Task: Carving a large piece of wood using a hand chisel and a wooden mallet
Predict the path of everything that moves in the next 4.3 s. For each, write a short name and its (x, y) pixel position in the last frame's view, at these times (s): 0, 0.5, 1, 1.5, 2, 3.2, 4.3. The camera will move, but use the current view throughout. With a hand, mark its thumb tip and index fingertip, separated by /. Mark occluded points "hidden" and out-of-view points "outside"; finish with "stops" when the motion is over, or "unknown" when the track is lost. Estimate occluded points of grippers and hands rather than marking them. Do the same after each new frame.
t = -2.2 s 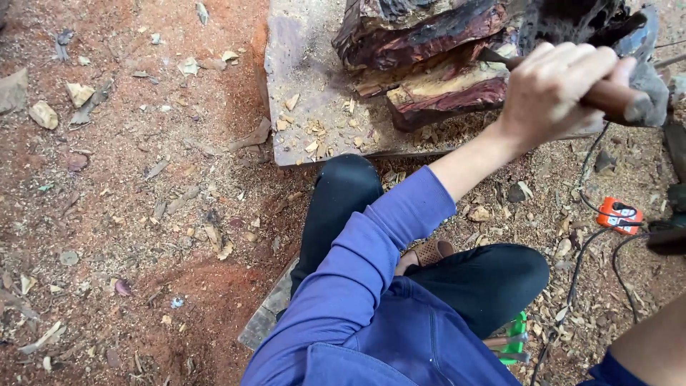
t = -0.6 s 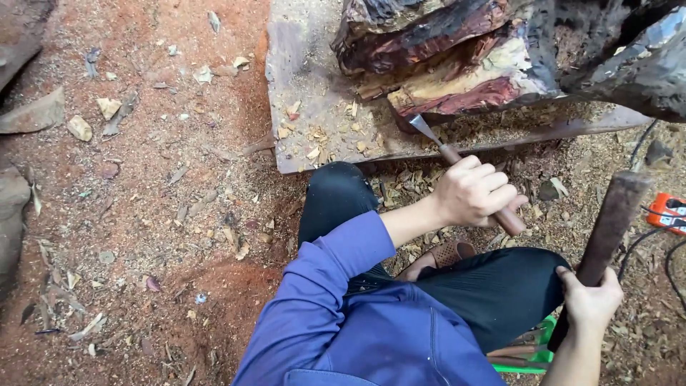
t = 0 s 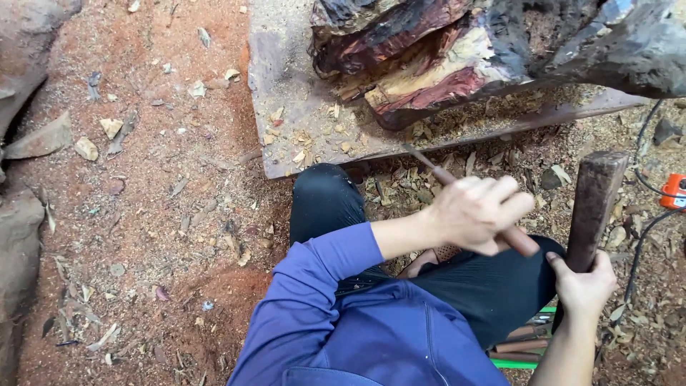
wooden-handled chisel: (472, 200) (513, 163) (520, 142) (519, 138) (501, 150) (479, 149) (480, 131)
dark wooden mallet: (585, 231) (647, 281) (645, 252) (640, 222) (587, 189) (649, 245) (574, 160)
left hand: (517, 220)/(520, 199) (585, 180)/(561, 170) (574, 146)/(564, 137) (581, 144)/(558, 128) (553, 152)/(534, 142) (537, 144)/(508, 154) (528, 126)/(512, 127)
right hand: (555, 257)/(578, 258) (599, 274)/(617, 262) (611, 229)/(639, 214) (600, 213)/(619, 203) (560, 214)/(575, 209) (625, 221)/(647, 217) (550, 199)/(573, 190)

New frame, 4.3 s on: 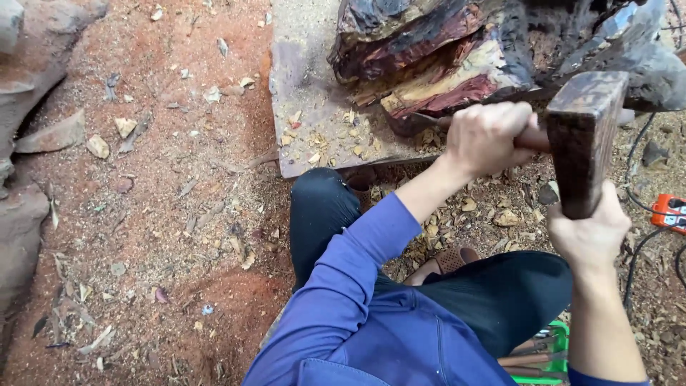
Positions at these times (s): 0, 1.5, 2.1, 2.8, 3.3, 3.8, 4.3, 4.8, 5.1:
wooden-handled chisel: (491, 130) (500, 125) (514, 124) (471, 131) (511, 149) (496, 122) (527, 85) (485, 95) (543, 107)
dark wooden mallet: (581, 161) (621, 165) (627, 194) (567, 179) (613, 202) (506, 270) (580, 210) (539, 165) (622, 235)
left hand: (537, 125)/(522, 125) (542, 110)/(526, 120) (557, 113)/(542, 113) (529, 121)/(506, 119) (563, 155)/(552, 150) (559, 143)/(536, 132) (582, 87)/(565, 83) (542, 87)/(521, 91) (604, 127)/(579, 124)
right hand: (559, 199)/(581, 191) (604, 200)/(629, 191) (593, 198)/(600, 182) (553, 216)/(573, 213) (565, 225)/(579, 210) (441, 289)/(456, 267) (502, 211)/(516, 207) (486, 220)/(488, 212) (545, 223)/(564, 219)

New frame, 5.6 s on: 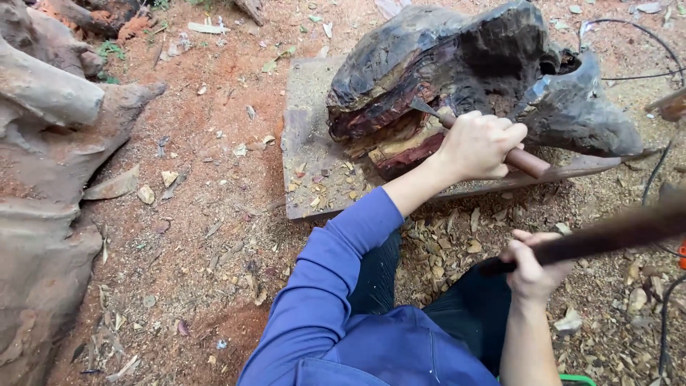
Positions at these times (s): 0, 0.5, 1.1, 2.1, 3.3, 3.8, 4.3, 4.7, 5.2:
wooden-handled chisel: (480, 137) (481, 138) (479, 135) (480, 137) (467, 116) (460, 164) (467, 143) (473, 138) (473, 130)
dark wooden mallet: (590, 242) (600, 279) (539, 197) (645, 310) (559, 148) (611, 250) (576, 169) (572, 165) (605, 200)
left hand: (512, 151)/(510, 139) (506, 146)/(510, 139) (498, 148)/(498, 132) (518, 135)/(509, 136) (498, 111)/(494, 109) (513, 164)/(495, 167) (509, 131)/(498, 140) (511, 137)/(504, 135) (499, 133)/(497, 128)
right hand: (511, 240)/(524, 245) (549, 249)/(565, 249) (490, 246)/(487, 246) (604, 280)/(647, 283) (537, 215)/(539, 200) (558, 255)/(571, 245) (547, 235)/(557, 220) (543, 232)/(547, 216) (550, 221)/(562, 216)

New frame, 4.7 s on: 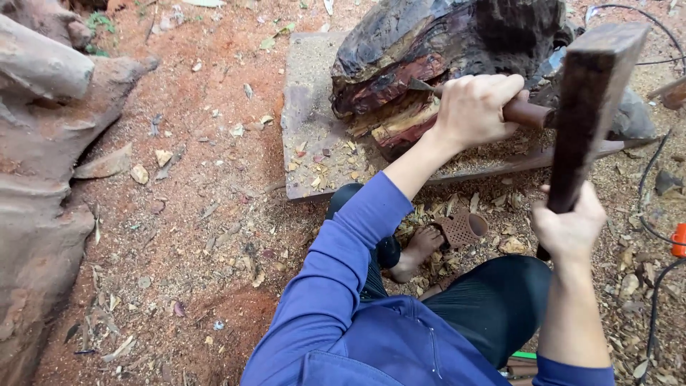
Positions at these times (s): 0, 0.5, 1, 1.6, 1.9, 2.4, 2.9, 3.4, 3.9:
wooden-handled chisel: (480, 102) (480, 96) (470, 96) (479, 98) (402, 164) (469, 97) (473, 80) (458, 84) (455, 83)
dark wooden mallet: (579, 134) (612, 168) (612, 207) (548, 187) (555, 177) (639, 245) (615, 180) (539, 103) (542, 113)
left hand: (520, 100)/(512, 97) (506, 98)/(504, 93) (491, 106)/(491, 103) (494, 111)/(493, 105) (431, 150)/(423, 169) (511, 88)/(497, 91) (481, 93)/(487, 90) (475, 90)/(476, 93) (472, 93)/(481, 84)
right hand: (546, 203)/(551, 187) (554, 192)/(566, 186) (574, 194)/(590, 187) (523, 185)/(519, 178) (505, 229)/(517, 219) (626, 221)/(648, 216) (588, 166)/(624, 152) (531, 176)/(535, 164) (522, 189)/(523, 173)

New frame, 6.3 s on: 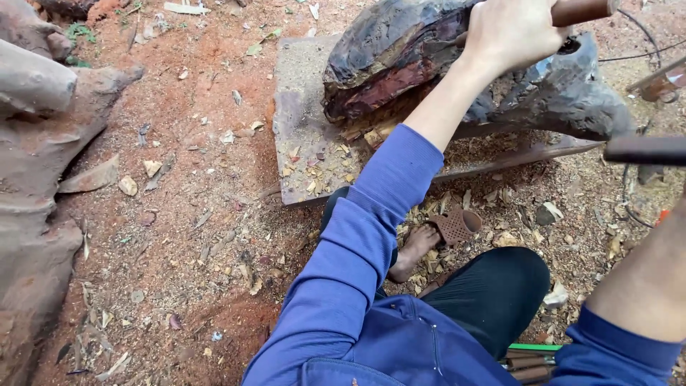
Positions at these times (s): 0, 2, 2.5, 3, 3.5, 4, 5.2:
wooden-handled chisel: (525, 24) hidden hidden (488, 50) (319, 207) (369, 254) (330, 262)
dark wooden mallet: (659, 150) (643, 111) (617, 78) (610, 101) (576, 254) (574, 273) (582, 304)
right hand: (670, 144)/(666, 146) (680, 72)/outside (628, 107)/(632, 87) (604, 144)/(613, 122) (539, 283)/(545, 275) (543, 293)/(547, 289) (562, 304)/(565, 299)

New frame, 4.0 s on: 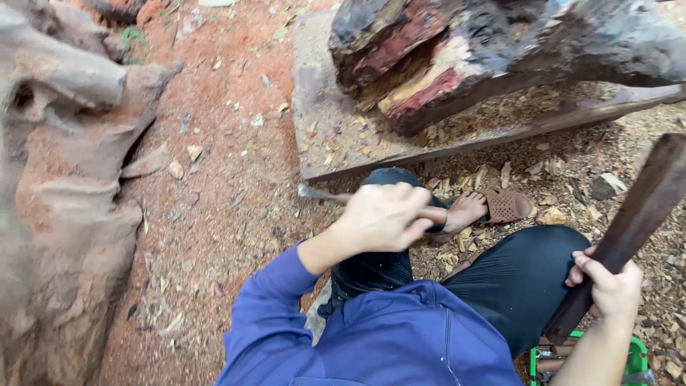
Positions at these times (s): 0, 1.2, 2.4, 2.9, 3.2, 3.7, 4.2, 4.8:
wooden-handled chisel: (373, 204) (333, 210) outside outside outside (468, 32) outside (480, 87)
dark wooden mallet: (624, 236) (632, 270) (685, 87) outside outside outside outside (634, 147)
left hand: (426, 219)/(415, 202) (391, 204)/(379, 200) outside outside outside (519, 4)/(506, 8) outside (533, 96)/(513, 77)
right hand: (585, 259)/(590, 255) (608, 271)/(612, 265) outside (679, 41)/(685, 8) (640, 63)/(658, 39) (666, 131)/outside (646, 54)/(662, 24) (598, 141)/(614, 129)

